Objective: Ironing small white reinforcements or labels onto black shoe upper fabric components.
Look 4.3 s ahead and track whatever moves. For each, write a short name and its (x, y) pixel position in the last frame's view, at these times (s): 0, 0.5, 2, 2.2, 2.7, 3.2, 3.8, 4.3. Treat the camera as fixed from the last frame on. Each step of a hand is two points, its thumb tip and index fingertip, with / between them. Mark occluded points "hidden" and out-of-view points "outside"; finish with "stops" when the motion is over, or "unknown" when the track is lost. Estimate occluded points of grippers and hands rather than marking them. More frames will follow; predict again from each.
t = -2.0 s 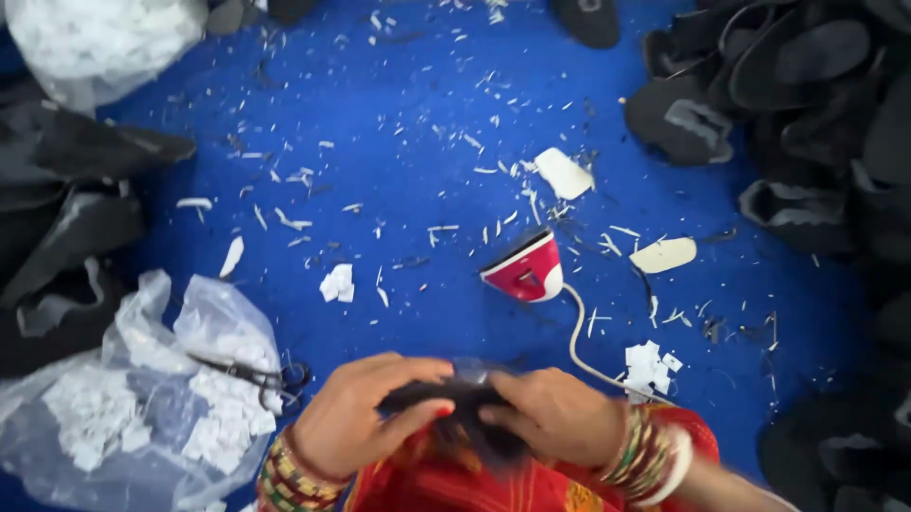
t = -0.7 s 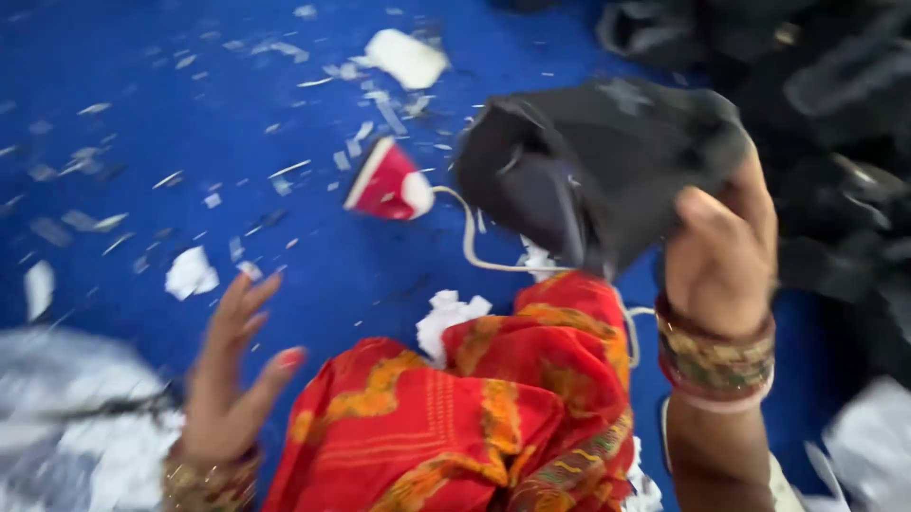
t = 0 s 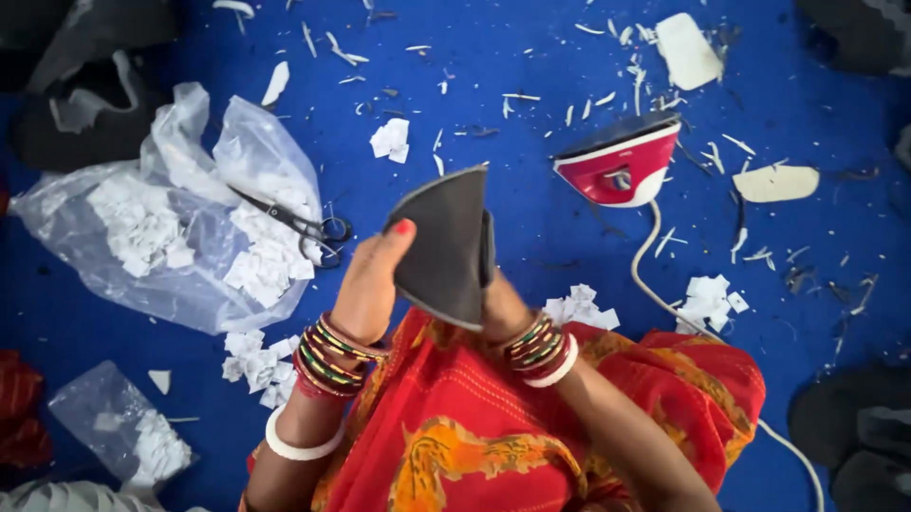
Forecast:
pink and white iron: (622, 165) (622, 165) (622, 165) (622, 165) (606, 146) (552, 175) (525, 168) (535, 183)
left hand: (393, 215)/(414, 213) (464, 233)/(473, 210) (498, 263)/(515, 203) (499, 263)/(515, 204) (497, 261)/(514, 203) (499, 253)/(508, 203) (492, 255)/(498, 221) (490, 257)/(499, 222)
right hand: (453, 288)/(453, 227) (444, 218)/(440, 202) (525, 195)/(528, 190) (525, 196)/(529, 192) (616, 165)/(632, 154) (521, 169)/(552, 153) (495, 165)/(525, 151) (506, 178)/(536, 164)

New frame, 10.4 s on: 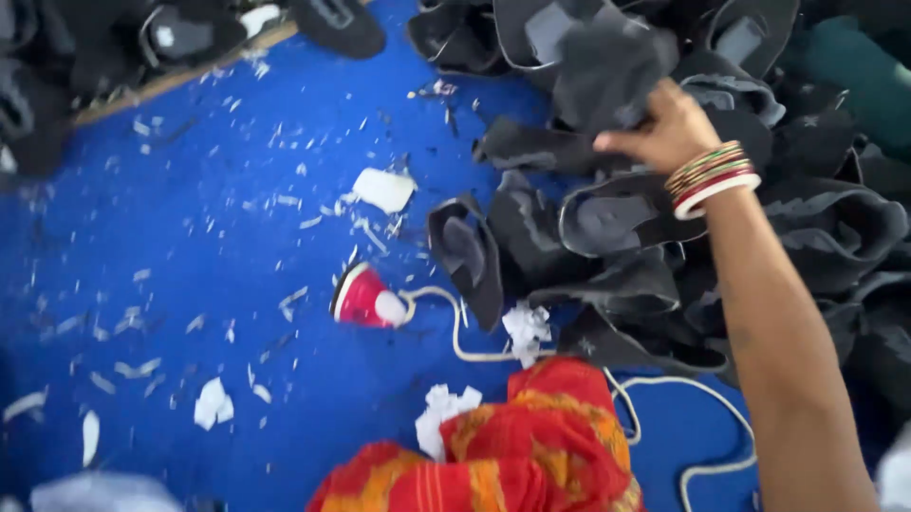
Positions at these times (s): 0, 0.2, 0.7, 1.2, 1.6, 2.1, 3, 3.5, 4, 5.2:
black shoe upper: (612, 74) (594, 122) (280, 462) outside (285, 467) (300, 440) (310, 432) (308, 443) (303, 460) (314, 466)
small white label: hidden hidden hidden hidden hidden hidden hidden (180, 423) (314, 376) (330, 393)
right hand: (602, 150)/(635, 122) (632, 169)/(642, 157) (414, 433)/(409, 383) outside (316, 423)/(302, 416) outside (172, 425)/(152, 417) (176, 415)/(174, 413) (311, 370)/(298, 369) (365, 321)/(370, 301)

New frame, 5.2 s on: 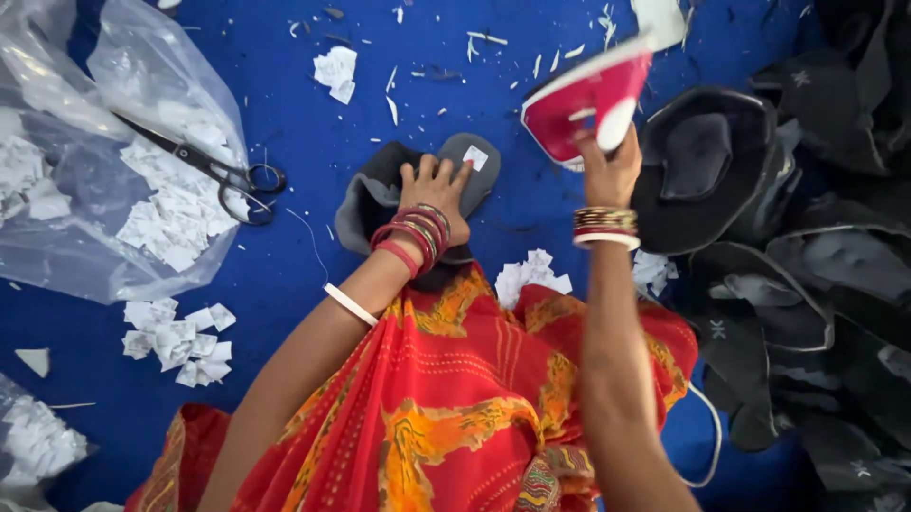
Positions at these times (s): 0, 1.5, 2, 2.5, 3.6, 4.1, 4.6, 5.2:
pink and white iron: (587, 105) (492, 187) (487, 181) (506, 81) (585, 146) stops
black shoe upper: (413, 206) (408, 213) (415, 216) (421, 208) (448, 110) hidden hidden hidden
black shoe upper: (705, 168) (705, 168) (705, 168) (705, 168) (705, 168) (665, 188) (716, 165) (512, 297)
left hand: (452, 222)/(469, 160) (435, 230)/(432, 159) (445, 252)/(435, 158) (443, 249)/(433, 154) (253, 157)/(238, 98) (334, 175)/(338, 137) (393, 209)/(405, 177) (551, 296)/(559, 280)
right hand: (591, 128)/(611, 113) (465, 179)/(491, 160) (461, 171)/(490, 155) (488, 82)/(515, 71) outside (700, 139)/(734, 102) (787, 181)/(811, 169) (712, 178)/(732, 140)

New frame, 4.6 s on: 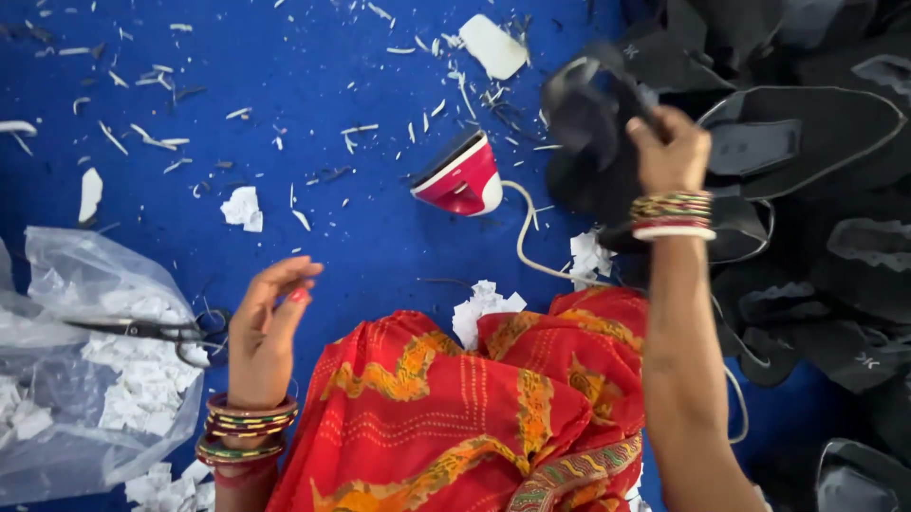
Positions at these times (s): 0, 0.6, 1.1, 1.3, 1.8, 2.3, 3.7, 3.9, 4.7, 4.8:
black shoe upper: (598, 135) (456, 321) (324, 333) (346, 327) (367, 285) (369, 273) (365, 278) stops
left hand: (297, 294)/(300, 264) (437, 309)/(459, 292) (325, 306)/(297, 250) (348, 289)/(345, 270) (361, 280)/(367, 255) (385, 275)/(358, 264) (377, 275)/(359, 255) (380, 274)/(361, 252) (385, 282)/(372, 238) (385, 281)/(371, 239)
right hand: (634, 129)/(647, 112) (442, 185)/(437, 157) (349, 353)/(316, 335) (342, 296)/(315, 281) (414, 263)/(387, 236) (590, 244)/(594, 237) (388, 231)/(388, 228) (385, 224)/(387, 220) (384, 227)/(393, 226) (383, 228)/(394, 227)

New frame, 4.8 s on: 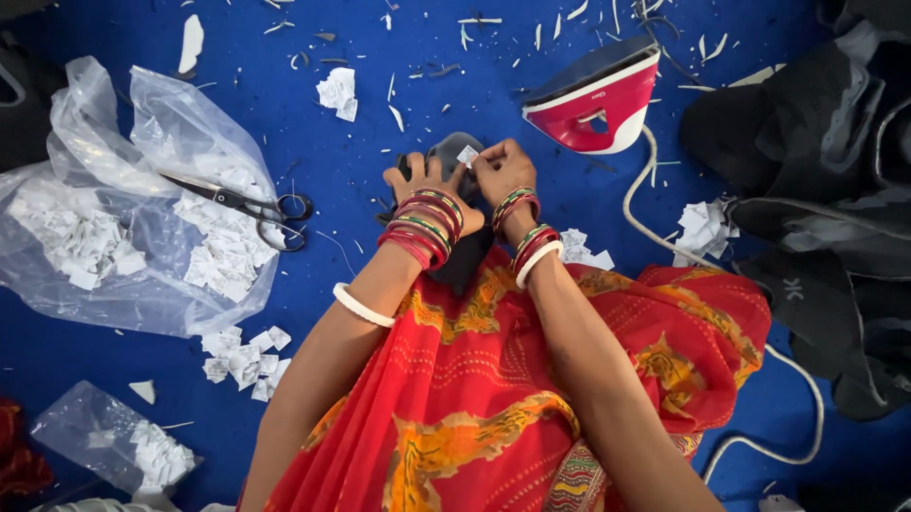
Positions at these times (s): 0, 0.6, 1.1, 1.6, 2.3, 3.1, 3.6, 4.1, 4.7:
pink and white iron: (595, 100) (583, 89) (494, 123) (484, 148) (468, 130) (559, 56) (570, 110) stops
black shoe upper: (446, 210) (448, 215) (443, 210) (441, 220) (431, 215) (435, 210) (447, 200) outside hidden
black shoe upper: (826, 232) (826, 232) (826, 232) (826, 232) (826, 232) (826, 232) (826, 232) (835, 239) (847, 247)
left hand: (469, 217)/(461, 166) (475, 214)/(460, 166) (469, 214)/(450, 179) (461, 209)/(440, 193) (430, 212)/(374, 147) (421, 207)/(379, 146) (431, 187)/(444, 164) (402, 214)/(404, 157) (383, 198)/(392, 161)
right hand: (475, 155)/(485, 156) (588, 114)/(607, 100) (457, 133)/(493, 120) (448, 152)/(480, 134) (437, 132)/(466, 112) (614, 59)/(573, 71) (586, 196)/(602, 148) (597, 128)/(586, 99) (840, 256)/(865, 227)

